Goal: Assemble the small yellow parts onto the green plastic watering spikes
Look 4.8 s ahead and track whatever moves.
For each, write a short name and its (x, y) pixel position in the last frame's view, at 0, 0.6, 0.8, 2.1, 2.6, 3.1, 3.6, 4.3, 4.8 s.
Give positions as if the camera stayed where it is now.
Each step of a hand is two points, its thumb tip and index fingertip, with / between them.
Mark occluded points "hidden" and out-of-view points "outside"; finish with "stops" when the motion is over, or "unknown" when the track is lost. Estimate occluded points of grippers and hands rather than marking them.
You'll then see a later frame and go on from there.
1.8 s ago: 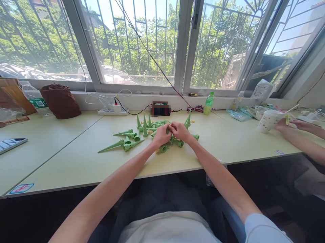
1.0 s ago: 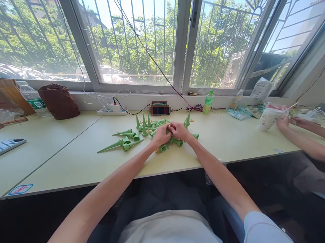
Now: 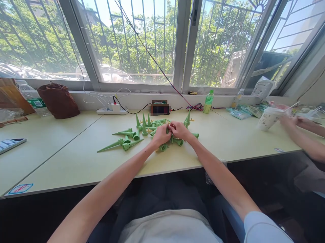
left hand: (170, 131)/(171, 132) (170, 133)/(172, 132) (169, 132)/(172, 132) (167, 125)/(170, 124) (168, 125)/(170, 126) (167, 125)/(169, 125) (167, 125)/(169, 125) (169, 126)/(171, 126) (173, 129)/(172, 125)

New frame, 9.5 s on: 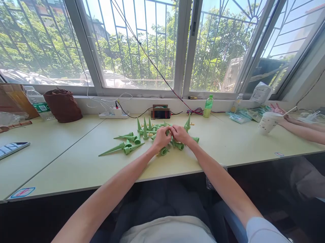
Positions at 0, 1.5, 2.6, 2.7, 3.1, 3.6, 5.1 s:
left hand: (171, 132)/(173, 132) (169, 130)/(171, 135) (169, 125)/(170, 132) (169, 125)/(171, 129) (169, 127)/(168, 122) (170, 127)/(168, 126) (171, 129)/(170, 125)

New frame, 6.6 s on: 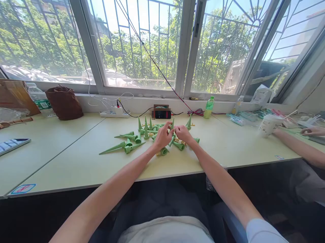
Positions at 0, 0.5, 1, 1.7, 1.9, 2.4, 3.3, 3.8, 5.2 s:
green plastic watering spike: (172, 126) (170, 127) (171, 129) (173, 131) (173, 131) (173, 128) (171, 129) (170, 131) (172, 132)
left hand: (173, 130)/(173, 126) (174, 127)/(173, 129) (174, 130)/(173, 132) (173, 133)/(174, 135) (173, 133)/(175, 135) (171, 129)/(173, 128) (173, 127)/(172, 130) (173, 128)/(172, 130) (174, 135)/(174, 133)

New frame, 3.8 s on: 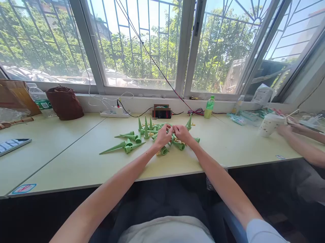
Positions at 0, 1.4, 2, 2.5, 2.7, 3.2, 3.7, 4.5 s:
green plastic watering spike: (170, 130) (172, 132) (173, 132) (174, 129) (174, 125) (173, 126) (175, 130) (174, 125)
left hand: (173, 128)/(172, 129) (174, 135)/(174, 133) (175, 135)/(176, 130) (175, 131)/(176, 127) (176, 125)/(173, 122) (173, 120)/(171, 126) (177, 126)/(175, 122) (174, 129)/(175, 119)
right hand: (173, 126)/(175, 133) (173, 129)/(174, 137) (174, 128)/(174, 135) (176, 125)/(177, 133) (178, 120)/(179, 129) stops

